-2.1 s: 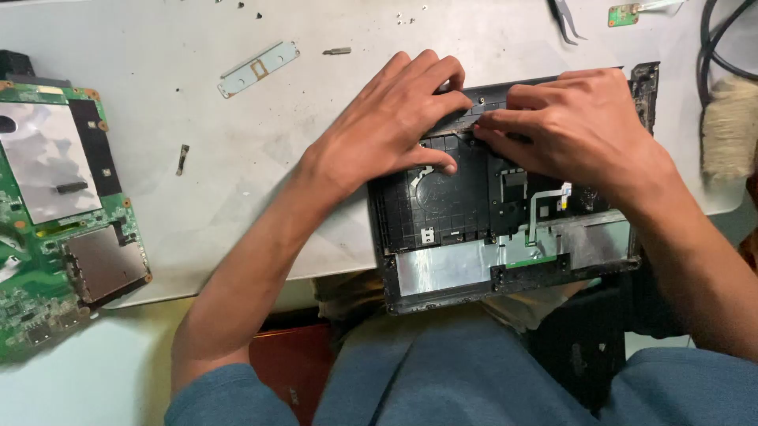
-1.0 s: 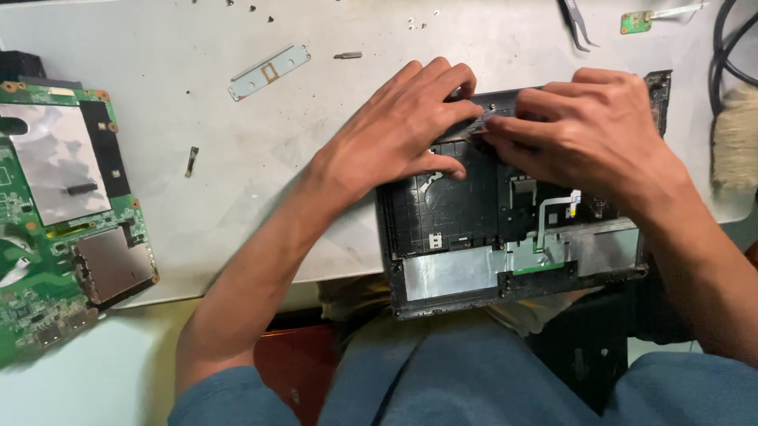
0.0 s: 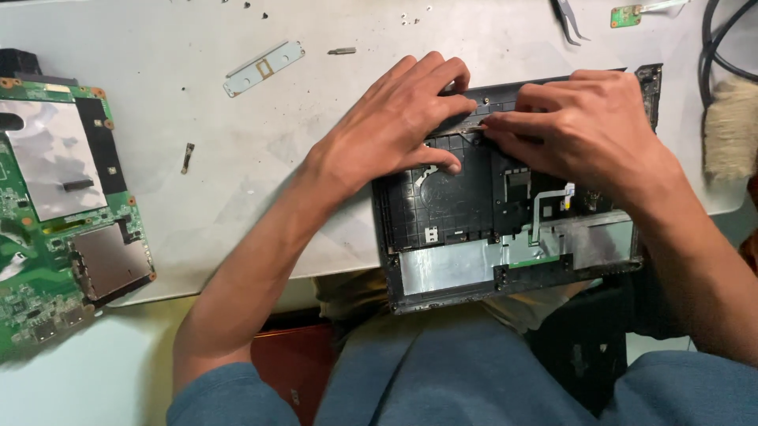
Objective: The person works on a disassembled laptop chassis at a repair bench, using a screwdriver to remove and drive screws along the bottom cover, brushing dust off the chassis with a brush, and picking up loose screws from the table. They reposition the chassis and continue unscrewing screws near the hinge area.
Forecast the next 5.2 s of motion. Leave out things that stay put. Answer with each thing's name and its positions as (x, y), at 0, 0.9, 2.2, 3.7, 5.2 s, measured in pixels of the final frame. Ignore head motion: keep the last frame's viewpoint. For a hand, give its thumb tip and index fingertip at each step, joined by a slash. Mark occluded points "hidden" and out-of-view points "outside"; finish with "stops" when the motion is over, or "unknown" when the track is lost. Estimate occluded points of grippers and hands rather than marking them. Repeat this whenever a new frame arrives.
orange and black screwdriver: (519, 134) (528, 130) (533, 129) (518, 135) (553, 126)
right hand: (485, 128)/(487, 125) (496, 124)/(500, 121) (505, 121)/(524, 122) (483, 126)/(505, 132) (522, 125)/(546, 125)

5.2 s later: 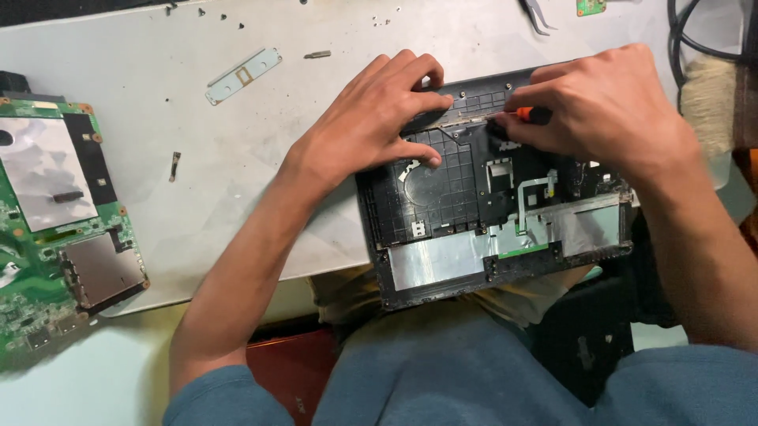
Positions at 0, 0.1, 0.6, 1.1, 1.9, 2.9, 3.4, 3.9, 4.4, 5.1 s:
orange and black screwdriver: (528, 115) (514, 117) (518, 114) (500, 121) (498, 129) (524, 112) (539, 114) (548, 113) (540, 121) (530, 125)
right hand: (497, 116)/(522, 115) (489, 118)/(520, 125) (489, 122)/(498, 109) (474, 114)/(487, 116) (465, 118)/(503, 125) (490, 116)/(512, 103) (515, 114)/(517, 106) (525, 117)/(525, 102) (510, 117)/(511, 109) (500, 120)/(529, 126)

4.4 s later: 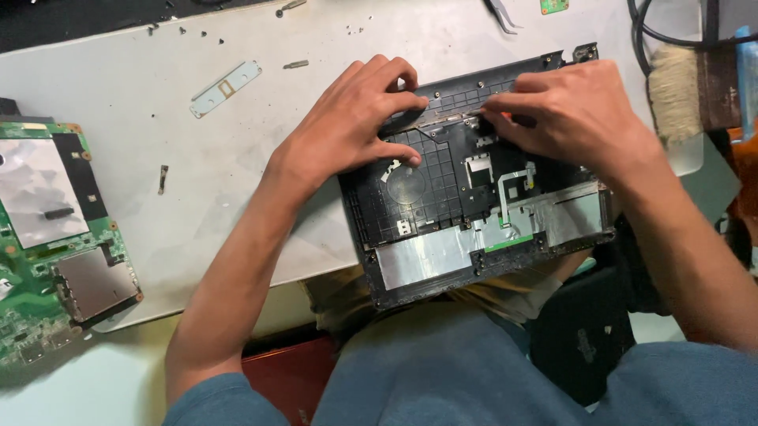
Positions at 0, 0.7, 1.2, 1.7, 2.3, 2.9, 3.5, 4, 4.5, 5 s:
orange and black screwdriver: (513, 117) (503, 121) (488, 121) (504, 134) (498, 116) (519, 111) (539, 106) (521, 113) stops
right hand: (484, 115)/(485, 107) (474, 119)/(502, 123) (485, 125)/(488, 110) (474, 122)/(490, 130) (471, 114)/(468, 110) (487, 120)/(507, 142) (510, 105)/(511, 101) (495, 115)/(494, 105) (491, 118)/(489, 107) (488, 118)/(487, 107)

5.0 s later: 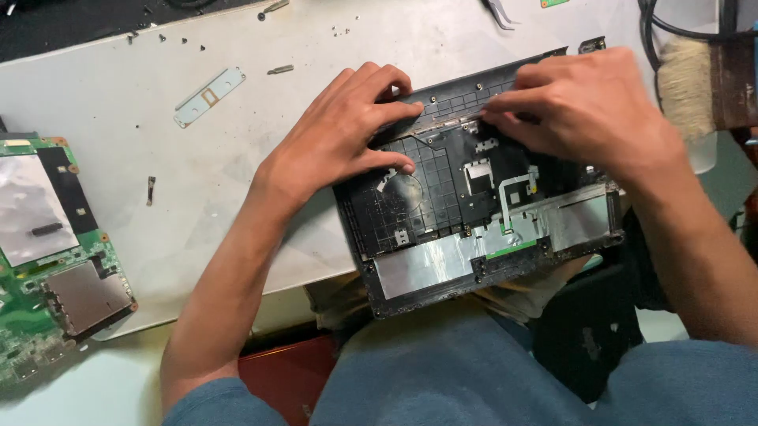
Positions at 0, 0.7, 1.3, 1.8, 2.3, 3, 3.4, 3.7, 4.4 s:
orange and black screwdriver: (519, 116) (519, 103) (564, 85) (550, 97) (547, 98) (559, 96) (534, 106) (524, 90) (546, 92)
left hand: (412, 174)/(421, 107) (413, 175)/(423, 110) (423, 169)/(413, 113) (426, 173)/(410, 115) (425, 175)/(412, 115) (425, 177)/(413, 115) (425, 175)/(411, 116) stops
right hand: (489, 121)/(488, 108) (496, 120)/(500, 98) (541, 99)/(553, 78) (527, 107)/(527, 96) (524, 108)/(519, 95) (522, 104)/(525, 100) (511, 117)/(516, 103) (506, 110)/(513, 94) (522, 114)/(527, 88)

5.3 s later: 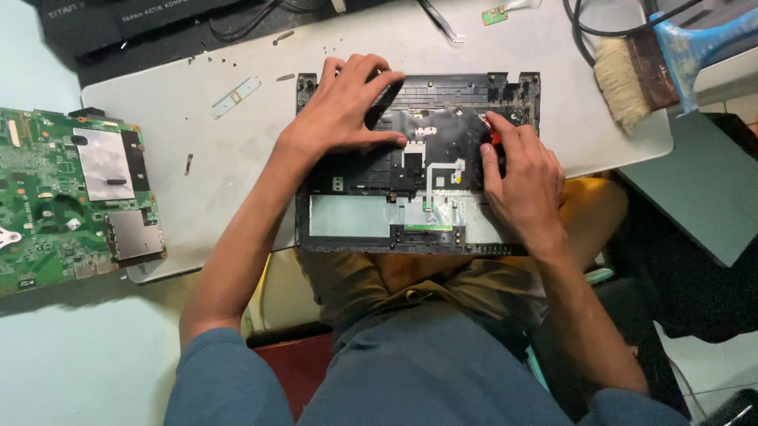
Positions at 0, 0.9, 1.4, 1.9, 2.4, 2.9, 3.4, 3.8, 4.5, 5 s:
black laptop chassis: (417, 164) (402, 158) (402, 157) (402, 159) (403, 160) (403, 160) (403, 160) (404, 160) (406, 167) (409, 166)
orange and black screwdriver: (496, 140) (495, 108) (484, 109) (482, 112) (493, 106) (492, 107) (479, 110) (489, 107) (492, 105) (481, 102)
right hand: (485, 147)/(490, 114) (479, 111)/(470, 96) (460, 111)/(453, 98) (456, 110)/(452, 101) (472, 114)/(464, 95) (467, 114)/(464, 97) (456, 108)/(450, 96) (464, 107)/(462, 94) (467, 108)/(466, 95) (457, 103)/(455, 92)

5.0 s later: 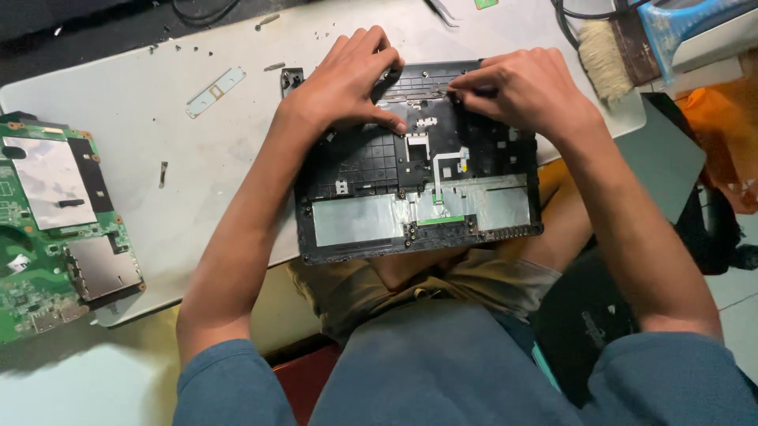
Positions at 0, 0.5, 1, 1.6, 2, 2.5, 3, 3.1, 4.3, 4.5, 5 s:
orange and black screwdriver: (481, 91) (495, 90) (483, 100) (480, 101) (477, 98) (475, 101) (521, 84) (511, 96) (503, 93) (489, 99) (501, 95)
right hand: (458, 93)/(453, 82) (467, 98)/(464, 86) (463, 106)/(452, 91) (458, 104)/(448, 94) (453, 98)/(444, 90) (453, 102)/(444, 94) (500, 92)/(501, 86) (485, 104)/(483, 98) (480, 100)/(476, 93) (461, 105)/(458, 95) (480, 100)/(481, 90)

